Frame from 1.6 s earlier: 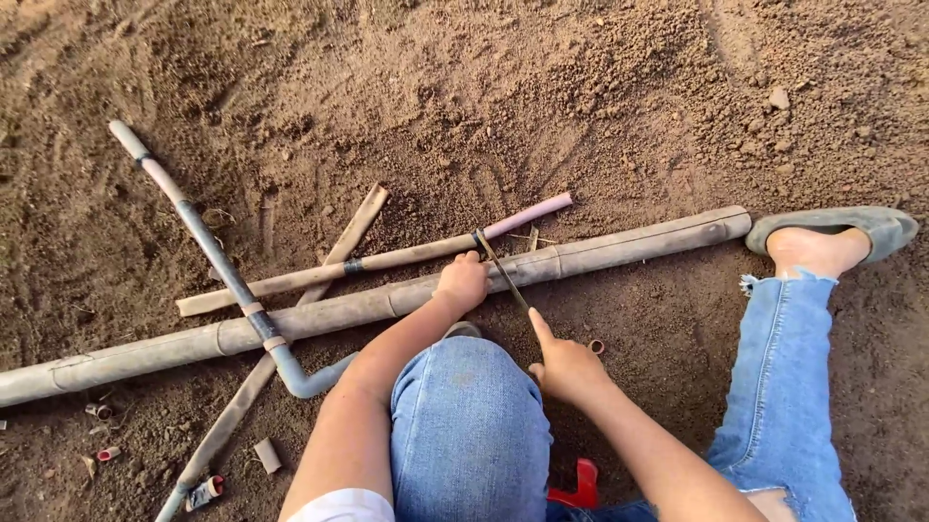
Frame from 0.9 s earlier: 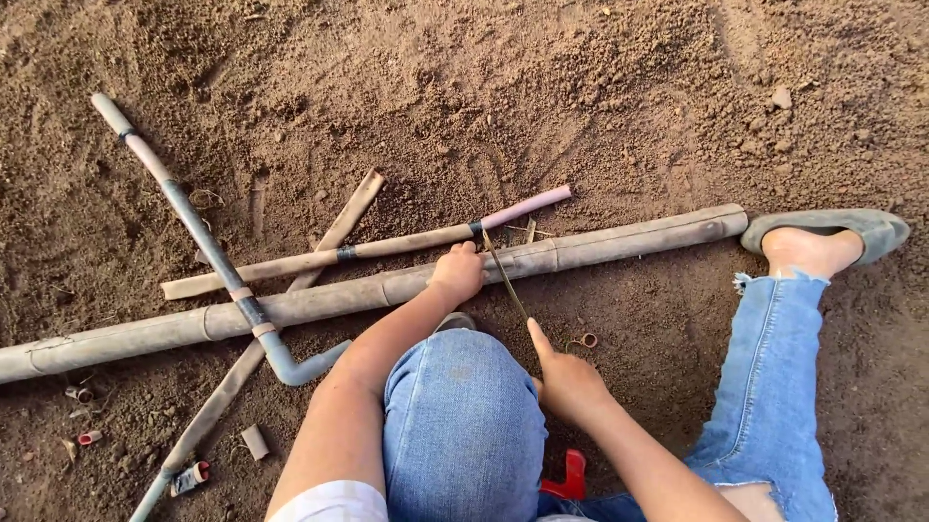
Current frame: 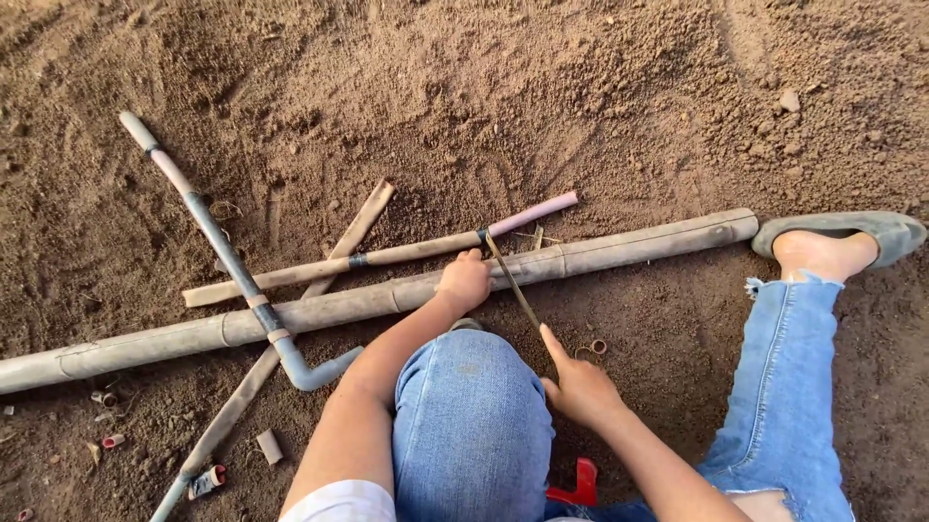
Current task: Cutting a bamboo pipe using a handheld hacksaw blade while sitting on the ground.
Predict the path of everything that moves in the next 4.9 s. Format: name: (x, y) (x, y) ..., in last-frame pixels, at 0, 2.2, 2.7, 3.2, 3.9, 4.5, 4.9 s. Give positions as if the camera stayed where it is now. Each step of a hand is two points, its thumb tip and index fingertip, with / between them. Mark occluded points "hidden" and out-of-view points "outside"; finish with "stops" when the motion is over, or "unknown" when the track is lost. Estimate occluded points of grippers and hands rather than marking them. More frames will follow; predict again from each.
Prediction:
hacksaw blade with black handle: (515, 287) (631, 280) (630, 295) (628, 310) (667, 301) (629, 323) (631, 326)
short gray pipe piece: (492, 268) (677, 357) (657, 335) (654, 313) (640, 299) stops
left hand: (491, 282)/(483, 275) (669, 378)/(628, 351) (651, 361)/(612, 332) (637, 332)/(614, 313) (631, 320)/(613, 306) (607, 320)/(618, 302) (621, 324)/(593, 314)
right hand: (549, 383)/(548, 325) (643, 387)/(607, 401) unknown

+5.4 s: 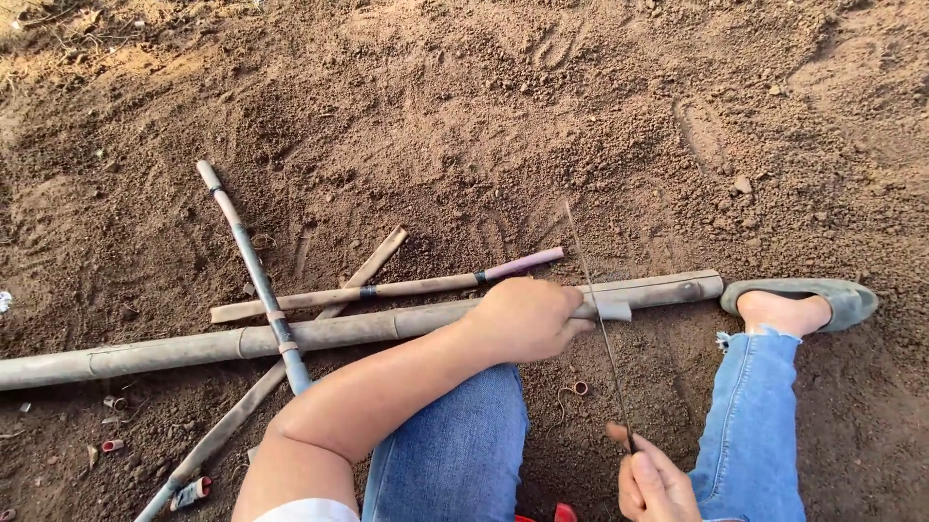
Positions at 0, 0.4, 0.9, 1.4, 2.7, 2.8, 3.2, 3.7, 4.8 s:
hacksaw blade with black handle: (599, 323) (597, 323) (597, 326) (588, 327) (568, 326) (566, 329) (561, 321) (550, 307) (564, 299)
short gray pipe piece: (594, 309) (591, 314) (591, 297) (573, 274) (573, 312) (573, 304) (564, 293) (555, 279) (584, 318)
left hand: (585, 322)/(561, 313) (586, 326)/(561, 317) (576, 311)/(573, 299) (569, 293)/(548, 285) (560, 329)/(541, 316) (560, 322)/(546, 311) (556, 314)/(541, 305) (541, 300)/(538, 289) (567, 332)/(552, 322)
right hand: (636, 457)/(613, 429) (634, 454)/(605, 431) (630, 460)/(601, 437) (629, 458)/(602, 440) (601, 436)/(574, 428) (600, 447)/(575, 433) (601, 451)/(579, 438) (594, 447)/(571, 433) (603, 427)/(575, 420)

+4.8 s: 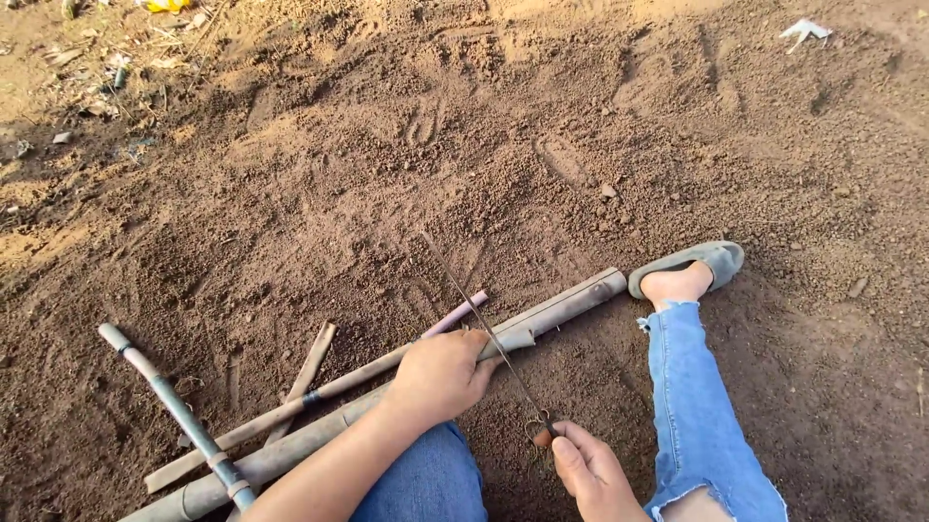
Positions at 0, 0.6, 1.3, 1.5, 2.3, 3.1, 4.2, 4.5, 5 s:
hacksaw blade with black handle: (489, 334) (509, 346) (546, 320) (545, 328) hidden (524, 351) (516, 335) (523, 339) (525, 352)
short gray pipe piece: (501, 342) (500, 330) (521, 332) (515, 333) (499, 324) (485, 321) (508, 347) (514, 347) (504, 344)
left hand: (490, 360)/(476, 356) (485, 341)/(476, 331) (507, 349)/(496, 352) (502, 342)/(493, 349) (492, 337)/(483, 345) (481, 335)/(473, 338) (493, 356)/(480, 363) (503, 360)/(487, 364) (501, 358)/(486, 357)
right hand: (559, 439)/(536, 443) (571, 448)/(548, 448) (604, 429)/(583, 434) (602, 427)/(581, 432) unknown

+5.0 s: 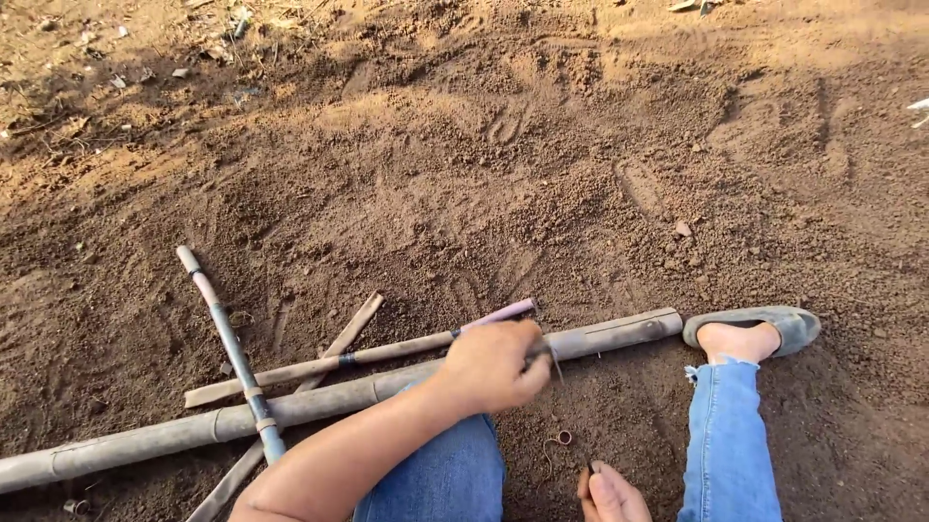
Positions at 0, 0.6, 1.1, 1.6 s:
short gray pipe piece: (549, 348) (548, 343) (550, 355) (549, 372)
left hand: (543, 361)/(527, 356) (536, 355)/(521, 353) (534, 367)/(522, 361) (540, 378)/(515, 377)

